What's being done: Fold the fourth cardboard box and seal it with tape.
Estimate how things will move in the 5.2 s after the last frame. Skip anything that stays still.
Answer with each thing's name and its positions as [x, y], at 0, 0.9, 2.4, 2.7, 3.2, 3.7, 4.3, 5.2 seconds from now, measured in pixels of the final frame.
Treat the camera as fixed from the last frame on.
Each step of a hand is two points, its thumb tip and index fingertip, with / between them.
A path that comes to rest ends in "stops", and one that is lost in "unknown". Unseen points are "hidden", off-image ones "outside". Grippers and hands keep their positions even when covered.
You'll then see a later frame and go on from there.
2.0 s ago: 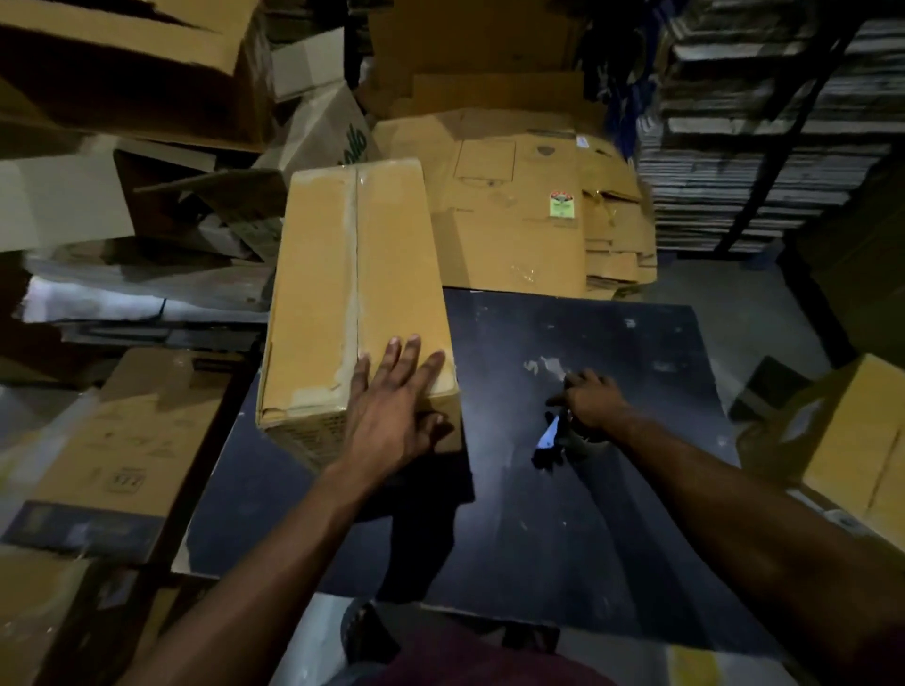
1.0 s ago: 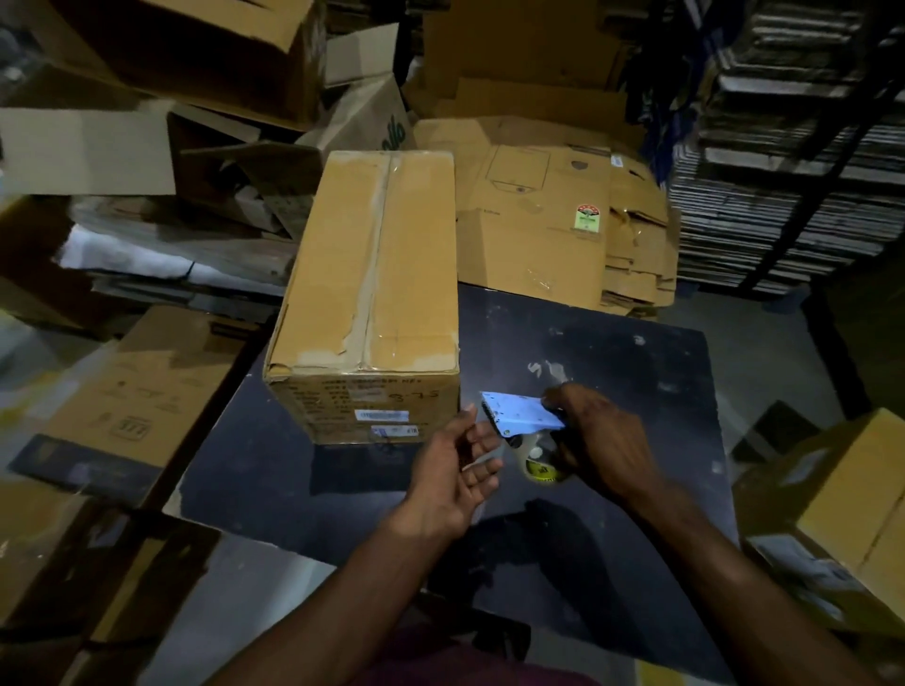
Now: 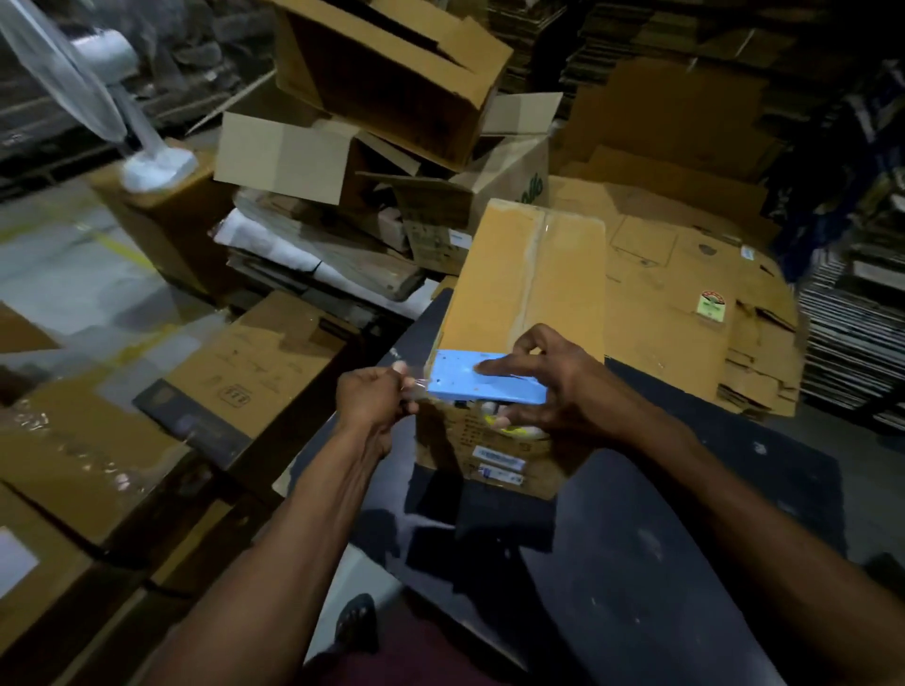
blue tape dispenser with tape roll: [492, 388] [497, 393] [483, 393] [482, 392] [481, 393] [578, 420] [650, 441] [725, 468]
left hand: [399, 367]/[407, 381] [403, 382]/[394, 399] [411, 395]/[410, 404] [416, 394]/[400, 424] [446, 407]/[452, 369] [448, 434]/[455, 384] [525, 479]/[534, 411] [584, 488]/[578, 419]
right hand: [498, 419]/[481, 362] [509, 406]/[481, 374] [498, 401]/[471, 375] [503, 397]/[471, 372] [481, 385]/[490, 378] [569, 416]/[602, 419] [624, 427]/[672, 440] [744, 471]/[677, 434]

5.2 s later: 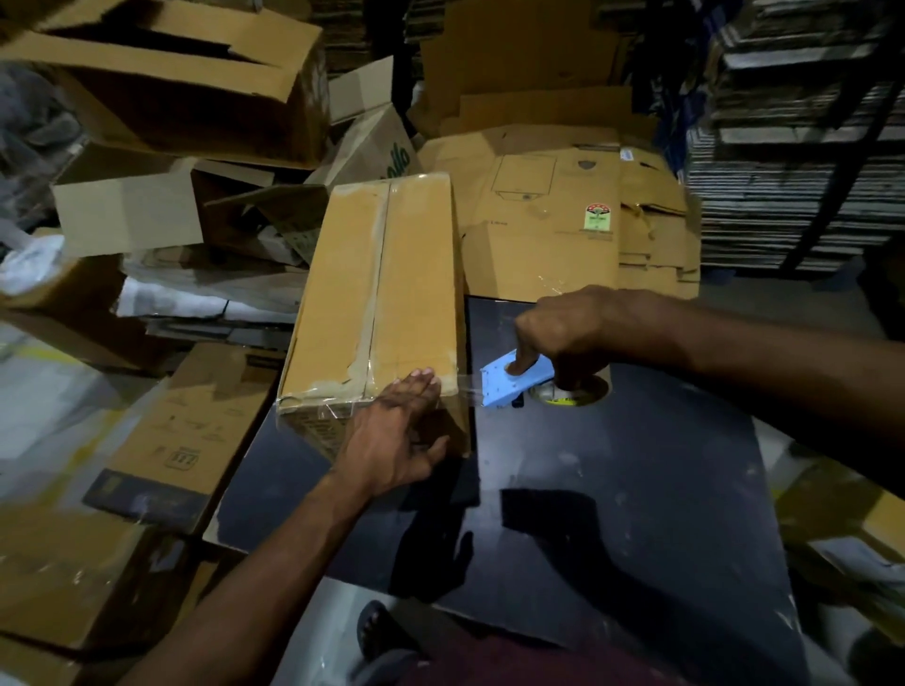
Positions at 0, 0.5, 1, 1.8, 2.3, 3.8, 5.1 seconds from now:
long taped cardboard box: [378, 311] [387, 309] [419, 307] [423, 306] [409, 299] [335, 319] [325, 328]
blue tape dispenser with tape roll: [540, 380] [585, 433] [576, 466] [562, 457] [576, 446] stops
left hand: [446, 441]/[434, 377] [449, 439]/[437, 379] [475, 439]/[462, 390] [466, 361]/[463, 321] [461, 354]/[465, 322] [185, 365]/[249, 367] [295, 430]/[283, 404]
right hand: [567, 376]/[511, 361] [567, 418]/[558, 421] [592, 461]/[560, 454] [573, 439]/[563, 437] [461, 415]/[467, 402] [295, 356]/[294, 348] [297, 364]/[302, 356]

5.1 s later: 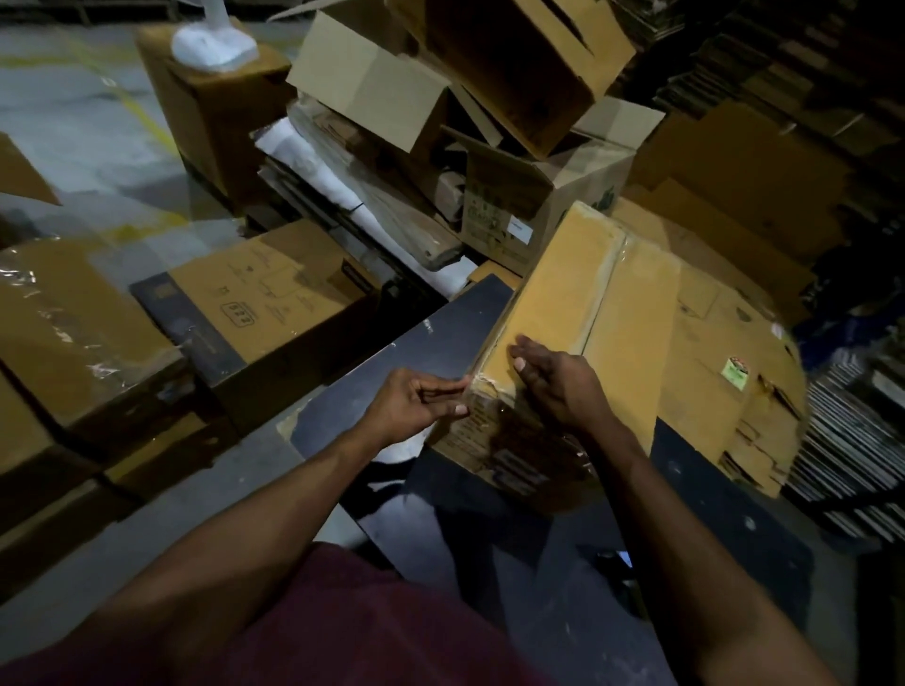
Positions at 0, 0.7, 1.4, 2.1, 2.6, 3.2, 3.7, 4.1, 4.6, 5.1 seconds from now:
long taped cardboard box: [568, 351] [568, 349] [581, 354] [583, 356] [583, 355] [597, 360] [591, 364] [589, 366] [599, 370] [604, 373]
left hand: [463, 411]/[464, 378] [464, 395]/[465, 373] [478, 397]/[466, 389] [472, 412]/[484, 376] [497, 409]/[481, 382] [520, 423]/[522, 372] [542, 429]/[549, 410] [532, 450]/[548, 408] [577, 459]/[586, 433] [638, 487]/[659, 472]
right hand: [520, 362]/[511, 350] [517, 365]/[510, 351] [516, 377]/[515, 347] [503, 398]/[514, 351] [499, 415]/[515, 351] [567, 405]/[575, 373] [590, 446]/[581, 420] [579, 476]/[597, 422] [593, 485]/[616, 435] [594, 505]/[640, 482]

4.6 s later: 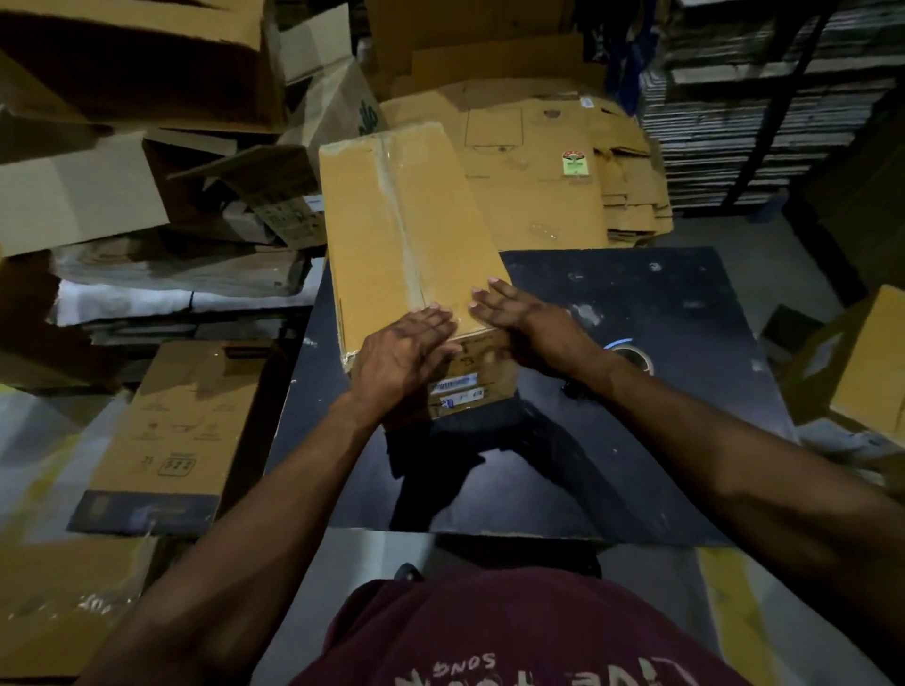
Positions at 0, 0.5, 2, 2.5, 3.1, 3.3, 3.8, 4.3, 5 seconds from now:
long taped cardboard box: [416, 269] [423, 267] [429, 255] [435, 256] [427, 257] [421, 277] [407, 303] [471, 242] outside
left hand: [454, 346]/[450, 321] [509, 326]/[520, 301] [511, 342]/[523, 297] [516, 304]/[521, 293] [521, 303]/[524, 295] [514, 312]/[491, 340] [371, 218]/[349, 244] [451, 97]/[416, 107] outside
right hand: [486, 352]/[473, 302] [508, 362]/[526, 317] [517, 327]/[525, 312] [515, 317]/[516, 300] [521, 324]/[518, 318] [512, 362]/[510, 353] [477, 224]/[496, 235] [543, 182]/[557, 189] outside

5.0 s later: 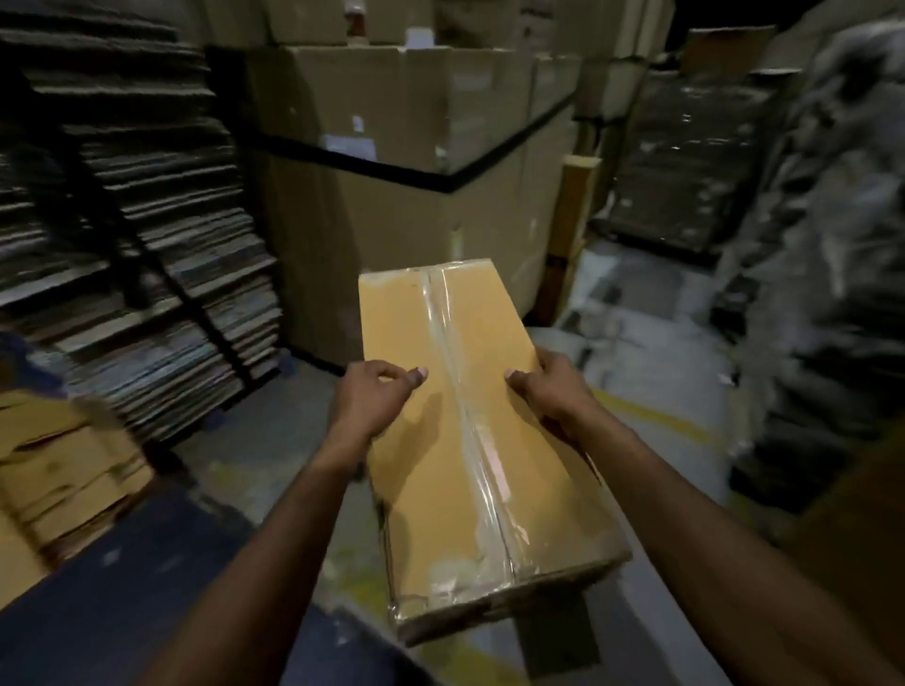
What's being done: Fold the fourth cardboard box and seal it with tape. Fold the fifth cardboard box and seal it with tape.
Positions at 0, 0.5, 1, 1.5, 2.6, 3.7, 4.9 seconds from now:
long taped cardboard box: [474, 431] [535, 436] [540, 408] [545, 417] hidden hidden hidden
left hand: [428, 368]/[413, 387] [509, 395]/[500, 409] [527, 381]/[523, 396] [539, 410]/[536, 414] outside unknown
right hand: [504, 369]/[515, 363] [565, 409]/[576, 417] [564, 388]/[568, 394] [560, 416]/[562, 413] [336, 645]/[332, 653] unknown

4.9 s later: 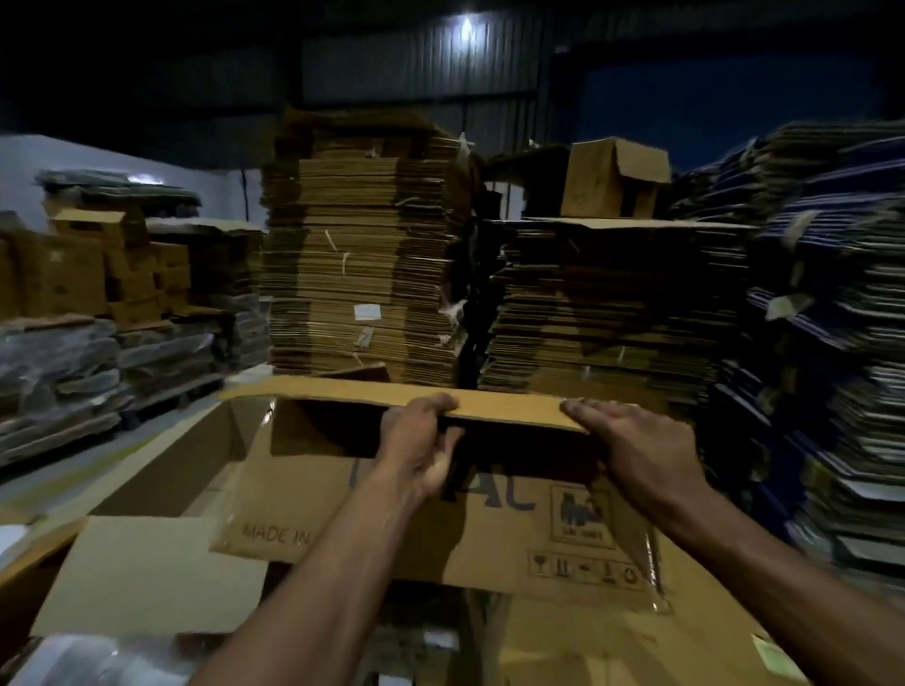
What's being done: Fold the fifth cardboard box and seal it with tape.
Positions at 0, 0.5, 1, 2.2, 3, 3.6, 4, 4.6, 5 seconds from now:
open cardboard box with boAt logo: [445, 488] outside outside outside outside outside outside outside outside
left hand: [461, 405]/[447, 399] outside unknown
right hand: [570, 458]/[563, 400] outside unknown

